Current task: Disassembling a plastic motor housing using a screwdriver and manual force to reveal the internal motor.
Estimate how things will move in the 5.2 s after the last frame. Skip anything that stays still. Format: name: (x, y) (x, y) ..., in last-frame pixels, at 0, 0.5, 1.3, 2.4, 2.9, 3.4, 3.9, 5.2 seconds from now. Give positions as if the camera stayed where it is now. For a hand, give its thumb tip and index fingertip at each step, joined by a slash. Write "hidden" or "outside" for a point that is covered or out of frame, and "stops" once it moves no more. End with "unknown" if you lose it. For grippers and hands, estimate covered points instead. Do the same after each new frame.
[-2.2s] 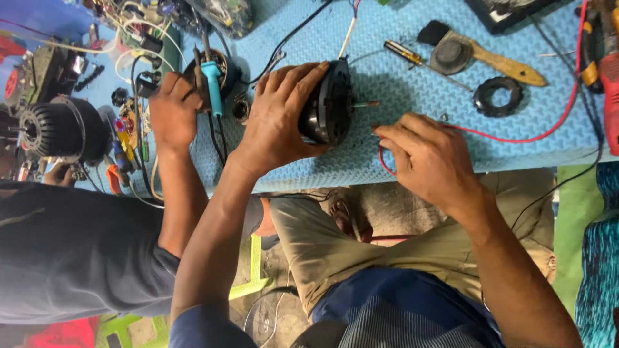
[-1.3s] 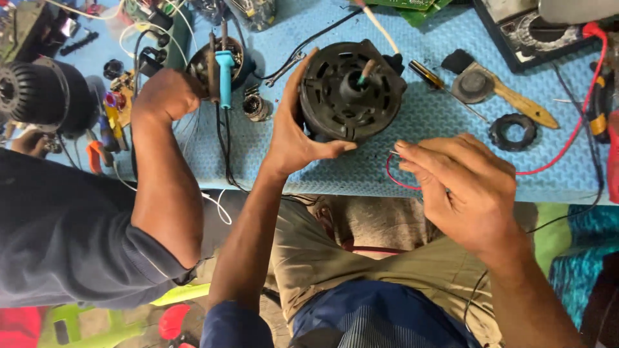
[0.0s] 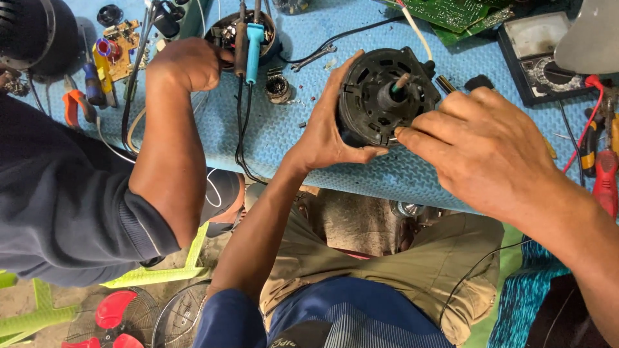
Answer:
black plastic fan motor housing: (385, 100) (388, 102) (392, 101) (395, 94) (383, 95) (397, 101) (392, 103) (375, 86)
red multimeter test probe: (404, 138) hidden hidden (445, 127) (441, 141) (465, 151) (457, 158) (460, 163)
left hand: (384, 151)/(360, 54) (391, 153)/(367, 55) (394, 150)/(374, 55) (383, 143)/(370, 48) (376, 143)/(355, 44) (402, 153)/(376, 60) (387, 160)/(357, 47) (392, 123)/(318, 49)
right hand: (441, 140)/(401, 127) (423, 133)/(418, 141) (416, 137)/(423, 146) (453, 128)/(445, 117) (398, 142)/(428, 90) (428, 138)/(451, 97) (414, 140)/(442, 106) (429, 138)/(438, 118)

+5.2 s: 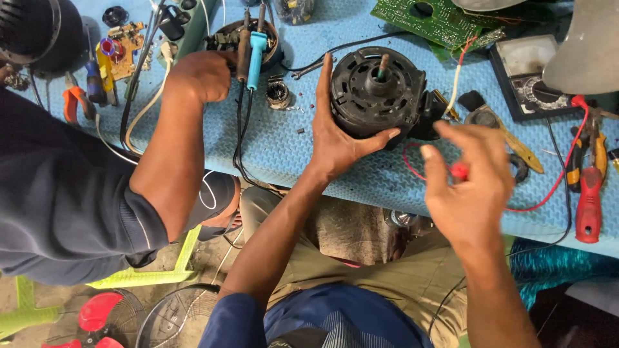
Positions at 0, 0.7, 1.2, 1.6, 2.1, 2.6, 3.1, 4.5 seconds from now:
black plastic fan motor housing: (378, 95) (388, 99) (397, 98) (397, 97) (395, 97) (394, 97) (394, 100) (388, 98)
red multimeter test probe: (458, 171) (441, 124) (436, 133) (436, 133) (432, 130) (429, 133) hidden (426, 133)
left hand: (394, 130)/(325, 56) (392, 148)/(347, 54) (407, 144)/(356, 57) (406, 142)/(357, 57) (405, 143)/(355, 58) (404, 143)/(355, 58) (407, 146)/(363, 65) (400, 143)/(349, 62)
right hand: (429, 146)/(438, 127) (479, 135)/(441, 100) (466, 131)/(441, 122) (468, 130)/(441, 121) (465, 128)/(439, 121) (462, 131)/(443, 130) (443, 135)/(451, 149) (443, 127)/(424, 118)

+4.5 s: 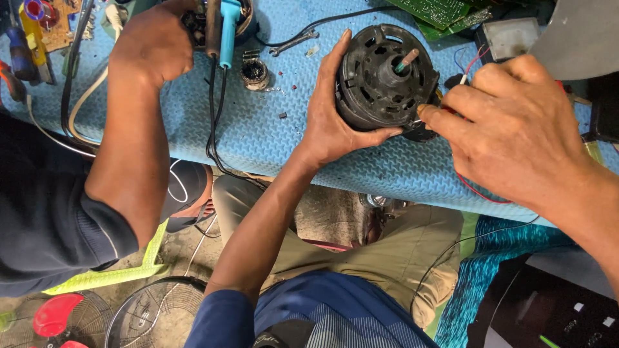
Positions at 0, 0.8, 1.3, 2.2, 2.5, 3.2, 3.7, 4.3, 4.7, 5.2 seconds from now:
black plastic fan motor housing: (386, 79) (383, 80) (385, 81) (386, 81) (385, 80) (381, 70) (384, 69) (375, 73) (379, 75) (381, 75)
red multimeter test probe: (426, 119) (423, 117) (424, 120) (427, 125) (427, 125) (420, 130) (411, 119) (410, 116) (418, 127) (444, 134)
left hand: (397, 130)/(344, 37) (395, 133)/(340, 39) (396, 135)/(347, 41) (402, 132)/(347, 49) (398, 128)/(342, 46) (397, 111)/(336, 36) (403, 109)/(336, 34) (393, 111)/(324, 44) (396, 117)/(328, 44) (404, 114)/(331, 35)
right hand: (444, 113)/(424, 103) (443, 110)/(422, 106) (432, 106)/(438, 121) (456, 125)/(425, 117) (441, 114)/(425, 116) (423, 135)/(425, 124) (410, 125)/(418, 123) (409, 122)/(414, 121) (422, 136)/(424, 132) (455, 134)/(452, 130)

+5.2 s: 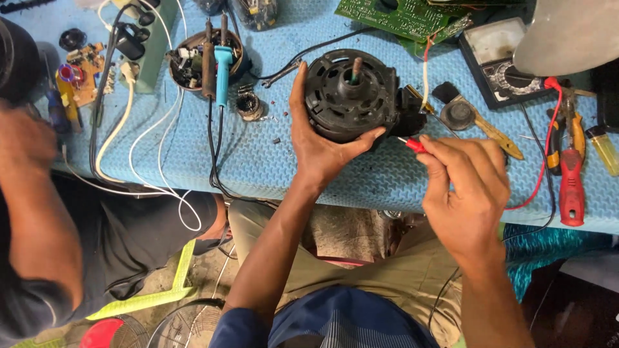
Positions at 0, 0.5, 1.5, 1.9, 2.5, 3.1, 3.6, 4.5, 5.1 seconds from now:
black plastic fan motor housing: (351, 97) (354, 104) (364, 110) (361, 109) (361, 106) (359, 105) (351, 109) (348, 111) (350, 114)
red multimeter test probe: (416, 146) (419, 130) (420, 138) (420, 138) (419, 149) (422, 137) (419, 137) (410, 135) hidden
left hand: (379, 129)/(300, 68) (380, 144)/(309, 83) (385, 155)/(332, 99) (384, 153)/(332, 101) (389, 157)/(335, 98) (386, 150)/(332, 105) (382, 156)/(324, 109) (384, 158)/(322, 112) (388, 163)/(329, 117)
right hand: (427, 145)/(422, 141) (433, 124)/(424, 123) (437, 127)/(419, 129) (437, 127)/(414, 131) (436, 139)/(412, 119) (396, 152)/(411, 103) (432, 134)/(423, 125) (415, 124)/(424, 137) (427, 138)/(440, 149)

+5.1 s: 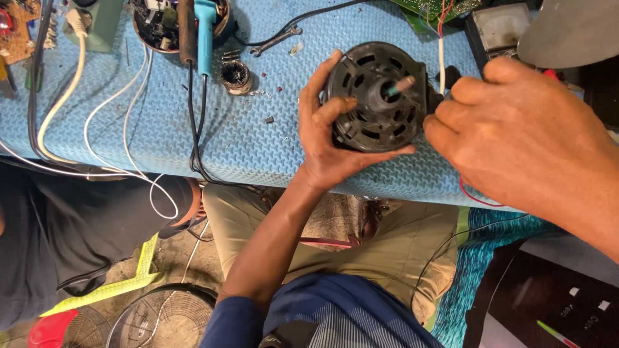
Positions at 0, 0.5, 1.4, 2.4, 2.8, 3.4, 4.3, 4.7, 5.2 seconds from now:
black plastic fan motor housing: (374, 97) (383, 107) (388, 117) (402, 117) (400, 112) (405, 101) (411, 93) (409, 90) (398, 92)
red multimeter test probe: hidden hidden hidden (449, 143) (440, 147) (446, 138) (449, 135) (448, 130) (439, 128)
left hand: (409, 153)/(352, 98) (420, 159)/(375, 116) (406, 154)/(388, 135) (428, 164)/(389, 132) (418, 166)/(382, 117) (422, 159)/(383, 104) (422, 148)/(393, 82) (421, 134)/(392, 77) (412, 142)/(371, 81)
right hand: (451, 128)/(463, 141) (463, 134)/(465, 147) (449, 140)/(455, 151) (457, 134)/(449, 141) (472, 154)/(457, 159) (447, 134)/(450, 142) (447, 132)/(450, 135) (444, 127)/(450, 131) (440, 124)/(441, 126)

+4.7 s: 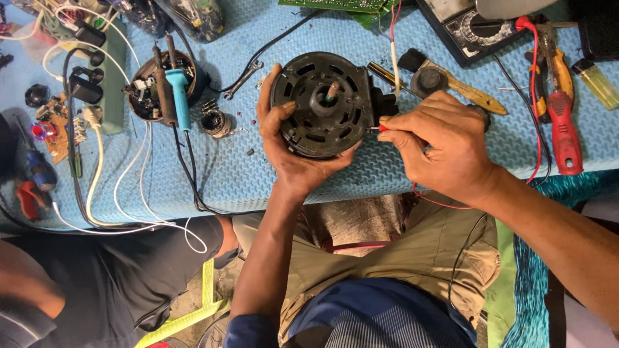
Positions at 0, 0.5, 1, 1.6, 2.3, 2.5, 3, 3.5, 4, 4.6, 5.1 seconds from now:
black plastic fan motor housing: (322, 106) (311, 112) (302, 110) (297, 114) (295, 114) (297, 114) (304, 116) (301, 116) (293, 111) (299, 110) (306, 109)
red multimeter test probe: (383, 128) (370, 129) (362, 128) (360, 130) (359, 133) (360, 134) (363, 136) (366, 137) (433, 120) (436, 117) (433, 124)
left hand: (353, 141)/(296, 103) (347, 150)/(277, 113) (336, 147)/(270, 110) (334, 152)/(264, 113) (335, 151)/(262, 115) (335, 153)/(265, 118) (341, 156)/(277, 121) (337, 152)/(273, 122) (324, 149)/(263, 111) (326, 144)/(264, 76) (320, 157)/(271, 79)
right hand: (379, 126)/(385, 128) (371, 126)/(371, 127) (361, 128)/(364, 129) (377, 132)/(357, 117) (382, 138)/(355, 117) (378, 114)/(398, 136) (385, 130)/(395, 152) (366, 130)/(363, 135) (426, 114)/(429, 111) (429, 121)/(429, 124) (433, 120)/(431, 121)

